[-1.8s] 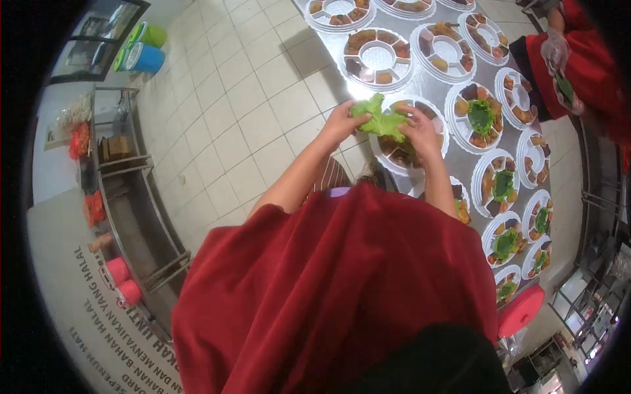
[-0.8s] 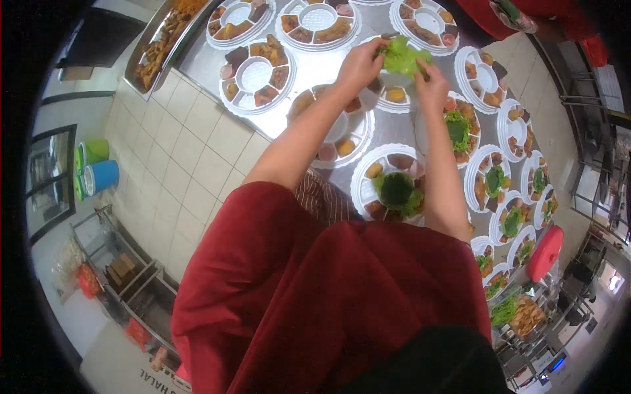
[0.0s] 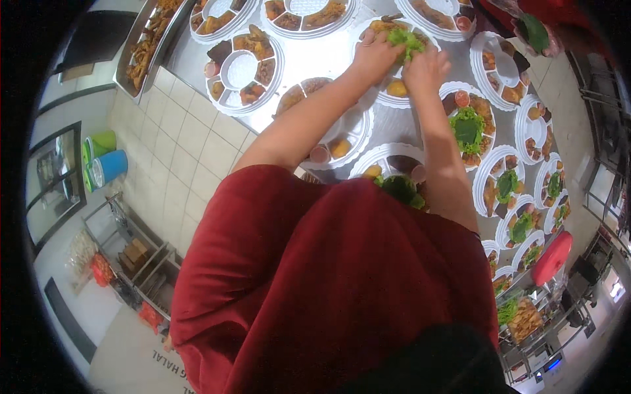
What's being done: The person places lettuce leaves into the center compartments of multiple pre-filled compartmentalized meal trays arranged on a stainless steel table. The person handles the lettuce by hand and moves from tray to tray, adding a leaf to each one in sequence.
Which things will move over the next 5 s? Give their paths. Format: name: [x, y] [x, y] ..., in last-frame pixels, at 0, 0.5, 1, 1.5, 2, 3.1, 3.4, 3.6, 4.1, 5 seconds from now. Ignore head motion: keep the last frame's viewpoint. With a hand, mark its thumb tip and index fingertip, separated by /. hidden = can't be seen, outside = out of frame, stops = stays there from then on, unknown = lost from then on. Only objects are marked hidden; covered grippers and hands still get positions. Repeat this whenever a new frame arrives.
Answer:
green lettuce leaf: hidden hidden hidden hidden hidden [504, 314] [488, 333] [481, 348] [468, 339] [380, 274]
left hand: [385, 60]/[393, 53] [397, 64]/[393, 61] [398, 81]/[390, 66] [383, 34]/[381, 20] [416, 128]/[403, 95] [501, 212]/[510, 192] [506, 211]/[511, 189] [505, 209]/[513, 188] [483, 223]/[492, 205] [363, 274]/[382, 261]
right hand: [412, 62]/[415, 55] [428, 95]/[429, 89] [466, 259]/[470, 254] [448, 346]/[451, 345] [485, 320]/[486, 319] [504, 314]/[505, 312] [491, 339]/[493, 336] [481, 356]/[485, 350] [438, 338]/[441, 335] [352, 292]/[359, 274]

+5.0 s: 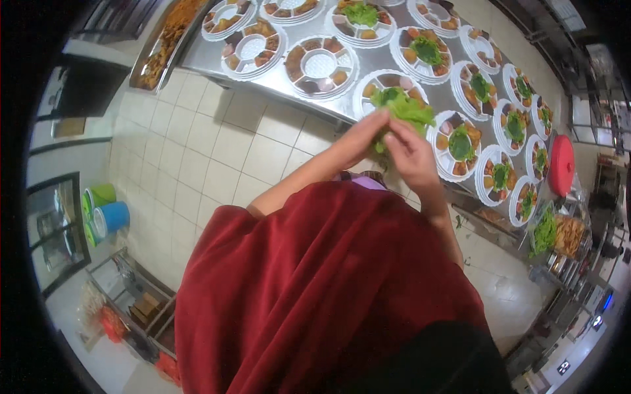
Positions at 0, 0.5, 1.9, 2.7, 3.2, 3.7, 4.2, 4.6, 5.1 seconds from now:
green lettuce leaf: [405, 111] [322, 122] [363, 21] [365, 15] [366, 16] [365, 20] [361, 21] [366, 17] [368, 17]
left hand: [392, 116]/[403, 118] [311, 126]/[318, 109] [353, 23]/[346, 18] [351, 19]/[351, 20] [350, 19]/[351, 20] [349, 19]/[349, 19] [350, 22]/[349, 23] [353, 19]/[356, 19] [360, 27]/[359, 27]
right hand: [389, 136]/[389, 119] [327, 119]/[324, 103] [375, 23]/[376, 21] [361, 26]/[359, 24] [362, 35]/[363, 35] [373, 33]/[369, 33] [369, 23]/[364, 22] [379, 23]/[374, 20] [431, 68]/[425, 63]

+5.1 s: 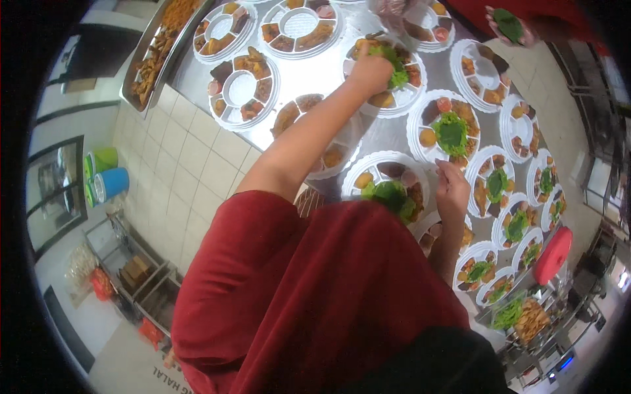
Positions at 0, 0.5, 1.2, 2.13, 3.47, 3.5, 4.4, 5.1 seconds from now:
green lettuce leaf: hidden hidden hidden [501, 320] [439, 300] [440, 299] [258, 285] [228, 225]
left hand: [379, 78]/[378, 76] [345, 174]/[344, 169] [406, 239]/[417, 236] [485, 268]/[494, 260] [316, 288]/[324, 284] [307, 290]/[315, 286] [256, 283]/[262, 269] [201, 231]/[221, 202]
right hand: [444, 172]/[440, 162] [435, 264]/[437, 256] [498, 321]/[499, 317] [504, 327]/[504, 325] [450, 298]/[451, 295] [445, 298]/[446, 296] [283, 302]/[272, 302] [241, 230]/[244, 198]

